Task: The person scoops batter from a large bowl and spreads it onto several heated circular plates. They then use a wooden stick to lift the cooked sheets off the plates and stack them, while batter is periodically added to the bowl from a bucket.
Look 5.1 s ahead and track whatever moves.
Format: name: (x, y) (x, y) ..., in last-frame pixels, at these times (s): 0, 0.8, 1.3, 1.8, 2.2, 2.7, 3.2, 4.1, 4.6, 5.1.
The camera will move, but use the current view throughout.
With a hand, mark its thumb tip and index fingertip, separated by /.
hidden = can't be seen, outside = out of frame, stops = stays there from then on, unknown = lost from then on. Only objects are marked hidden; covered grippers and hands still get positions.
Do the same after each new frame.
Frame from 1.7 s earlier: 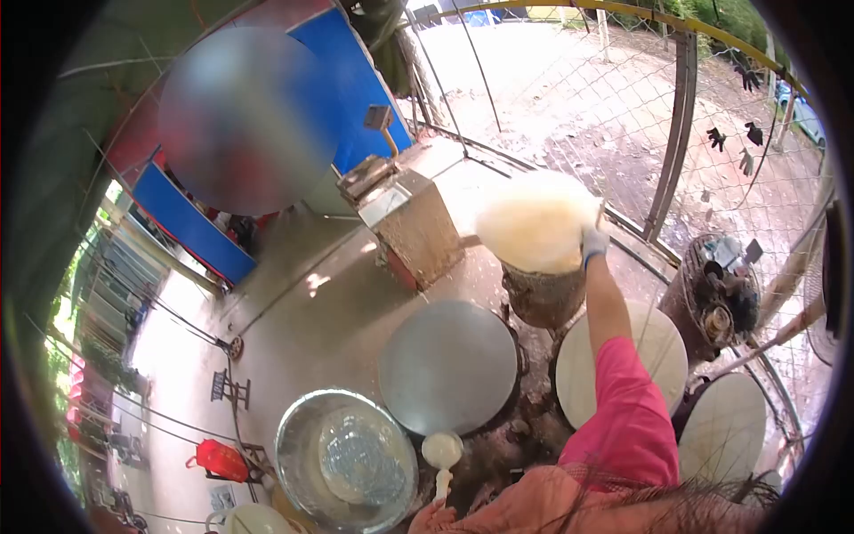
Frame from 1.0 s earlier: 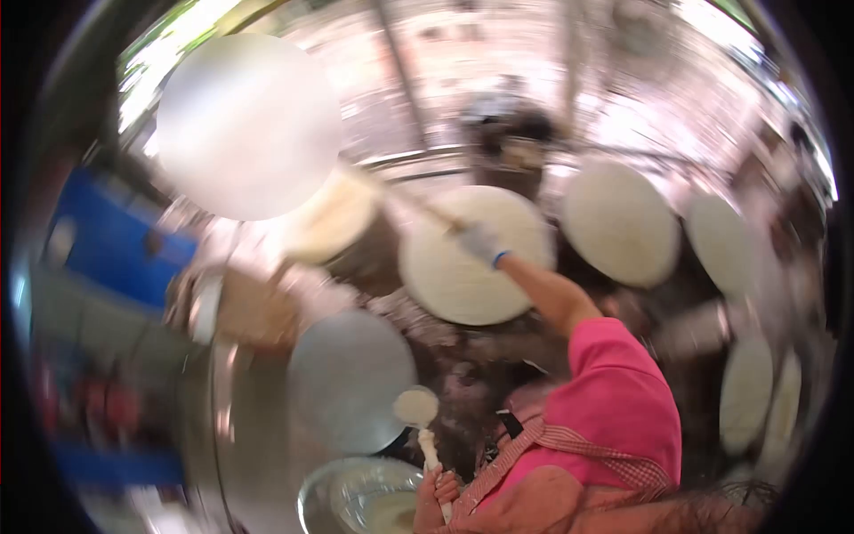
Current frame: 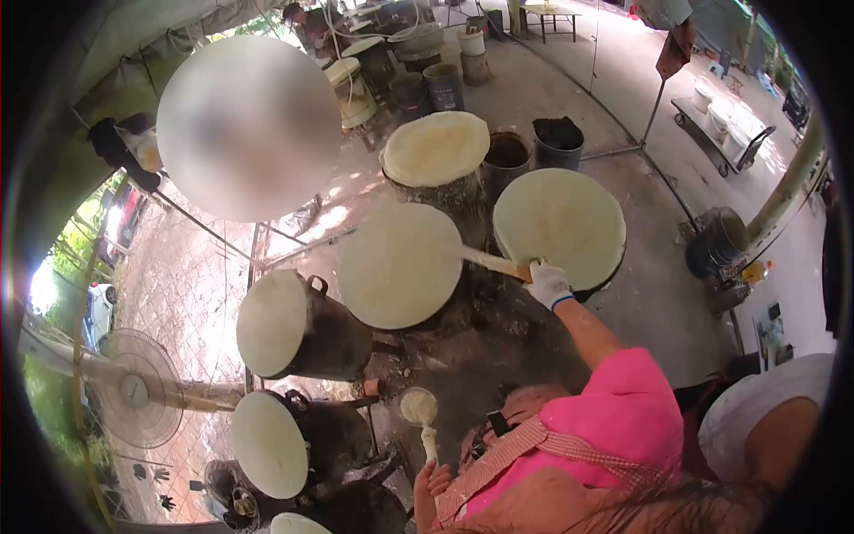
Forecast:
metal ladle with batter-coated handle: (426, 427) (425, 384) (425, 344) (394, 350) (396, 351) (404, 406) outside outside outside hidden
long flat wooden stick: (483, 259) (563, 86) (498, 56) (488, 76) (483, 89) (473, 156) (312, 381) outside outside hidden
thin round cooked sheet: (559, 227) (575, 139) (576, 93) (432, 88) (425, 135) (428, 152) hidden hidden hidden hidden
left hand: (428, 460)/(429, 477) (430, 415)/(427, 430) (431, 380)/(434, 371) (409, 378)/(410, 367) (411, 376)/(411, 380) (424, 417)/(427, 418) outside outside outside unknown
right hand: (526, 283)/(536, 270) (596, 101)/(599, 98) (562, 48)/(564, 46) (432, 42)/(438, 44) (471, 117)/(472, 126) (476, 156)/(491, 155) (333, 377)/(333, 372) outside outside unknown

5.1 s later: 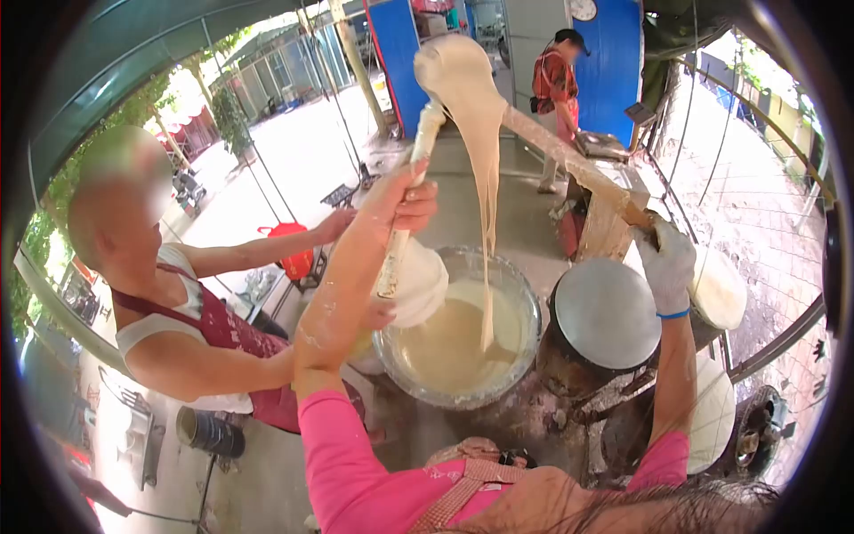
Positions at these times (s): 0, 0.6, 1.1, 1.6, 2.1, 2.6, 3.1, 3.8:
metal ladle with batter-coated handle: (432, 117) (478, 248) (564, 280) (626, 292) (617, 274) (562, 298) (539, 309) (547, 306)
long flat wooden stick: (576, 163) (550, 319) (596, 347) (673, 372) (657, 340) (645, 307) (623, 305) (631, 293)
left hand: (429, 162)/(425, 172) (462, 288)/(449, 306) (540, 314)/(527, 331) (615, 316)/(611, 321) (600, 299)/(604, 280) (542, 328)/(549, 302) (519, 341)/(524, 317) (522, 347)/(530, 320)
right hand: (635, 239)/(649, 226) (575, 377)/(581, 372) (611, 414)/(613, 413) (668, 432)/(671, 432) (645, 365)/(648, 361) (647, 341)/(647, 341) (619, 343)/(619, 342) (645, 336)/(643, 334)

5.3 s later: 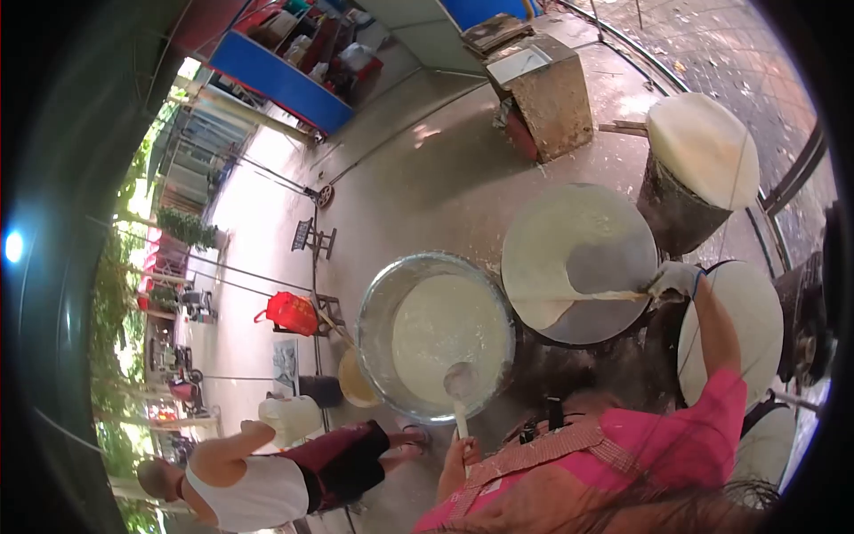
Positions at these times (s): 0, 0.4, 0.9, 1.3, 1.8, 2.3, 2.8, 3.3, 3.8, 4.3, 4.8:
metal ladle with batter-coated handle: (458, 403) (447, 411) (419, 415) (413, 435) (437, 429) (473, 421) (473, 419) (452, 414) (468, 361) (544, 322) (455, 390)
long flat wooden stick: (587, 296) (599, 321) (532, 356) (537, 368) (611, 356) (652, 320) (636, 279) (591, 310) (641, 296) (591, 360) (523, 363)
left hand: (468, 441)/(469, 442) (452, 450)/(450, 456) (414, 450)/(409, 455) (410, 461)/(404, 469) (432, 458)/(423, 466) (459, 448)/(448, 456) (466, 443)/(454, 452) (442, 437)/(432, 447) (464, 371)/(456, 381) (549, 340)/(540, 346) (447, 412)/(446, 419)
right hand: (648, 289)/(647, 289) (677, 330)/(681, 332) (550, 402)/(557, 399) (553, 400)/(562, 394) (609, 389)/(614, 387) (628, 367)/(631, 362) (627, 318)/(630, 310) (604, 371)/(606, 364) (644, 354)/(649, 356) (597, 394)/(607, 386) (548, 428)/(560, 418)

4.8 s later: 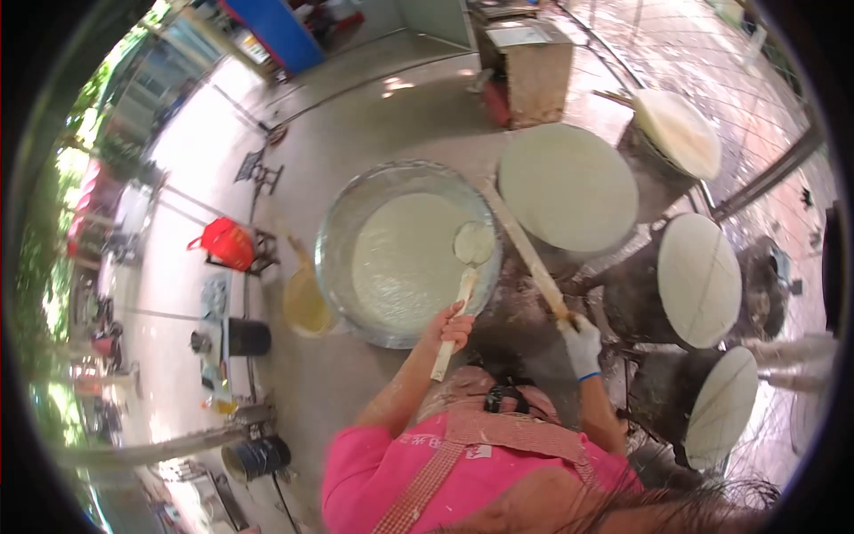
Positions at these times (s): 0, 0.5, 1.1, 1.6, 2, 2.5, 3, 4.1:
metal ladle with batter-coated handle: (468, 274) (405, 305) (275, 179) (349, 213) (522, 438) outside outside outside
long flat wooden stick: (531, 256) (455, 313) (436, 239) (444, 281) (500, 469) outside outside outside
left hand: (456, 302)/(455, 311) (411, 314)/(404, 321) (268, 221)/(277, 221) (337, 227)/(322, 236) (485, 429)/(460, 423) outside outside outside
right hand: (560, 324)/(567, 317) (491, 334)/(504, 333) (469, 322)/(493, 311) (452, 349)/(463, 342) (446, 499)/(455, 492) outside outside outside

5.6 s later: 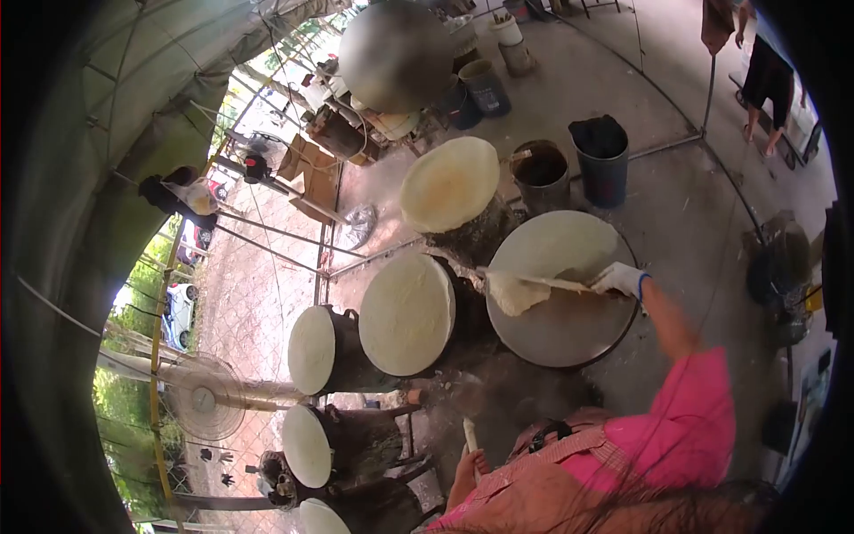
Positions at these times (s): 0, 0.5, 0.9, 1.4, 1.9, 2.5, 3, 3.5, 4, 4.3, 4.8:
metal ladle with batter-coated handle: (468, 425) (469, 438) (467, 446) (441, 449) (432, 467) (452, 459) (481, 447) (477, 447) (455, 444) (456, 432) (496, 348)
long flat wooden stick: (540, 280) (542, 303) (529, 308) (577, 378) (548, 385) (607, 343) (605, 337) (612, 283) (579, 337) (601, 303) (632, 320)
left hand: (480, 452)/(476, 448) (478, 466)/(473, 475) (475, 475)/(473, 485) (439, 474)/(436, 482) (433, 490)/(429, 498) (453, 483)/(445, 492) (472, 470)/(464, 479) (475, 473)/(467, 480) (449, 466)/(442, 475) (449, 451)/(443, 461) (510, 369)/(503, 371)
right hand: (604, 292)/(597, 287) (606, 295)/(599, 292) (598, 291)/(593, 288) (592, 424)/(598, 415) (555, 421)/(562, 417) (612, 392)/(618, 392) (613, 379)/(617, 375) (618, 332)/(617, 328) (598, 381)/(600, 377) (622, 339)/(627, 336) (639, 377)/(646, 374)

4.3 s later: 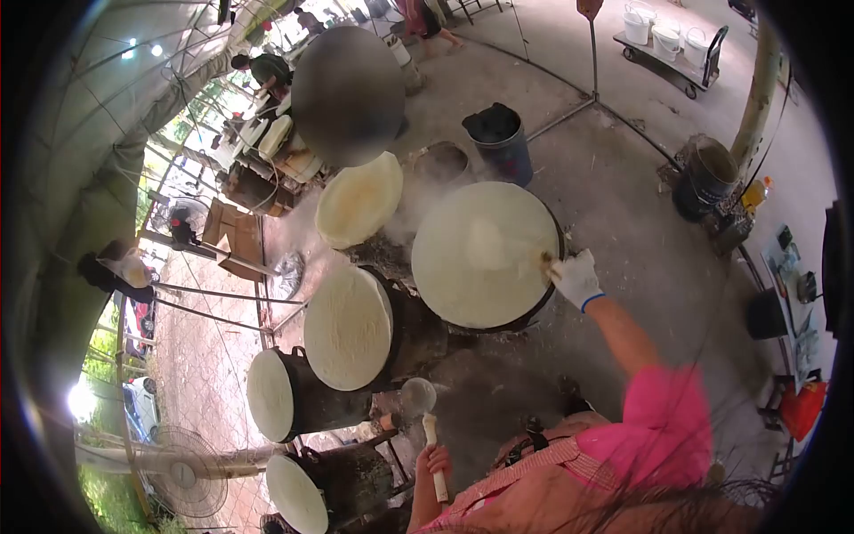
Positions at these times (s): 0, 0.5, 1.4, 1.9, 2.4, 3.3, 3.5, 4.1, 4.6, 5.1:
metal ladle with batter-coated handle: (428, 421) (436, 318) (399, 446) outside outside outside outside outside outside outside
long flat wooden stick: (523, 247) (560, 254) (396, 393) (346, 517) (316, 495) (321, 486) (310, 522) outside outside outside
left hand: (430, 442)/(427, 454) (457, 335)/(450, 340) (410, 454)/(416, 467) outside outside outside outside outside outside outside
right hand: (557, 273)/(561, 269) (590, 303)/(595, 299) (459, 401)/(456, 396) (366, 495)/(367, 487) (334, 478)/(329, 470) (299, 466)/(293, 458) (306, 500)/(303, 493) outside outside outside

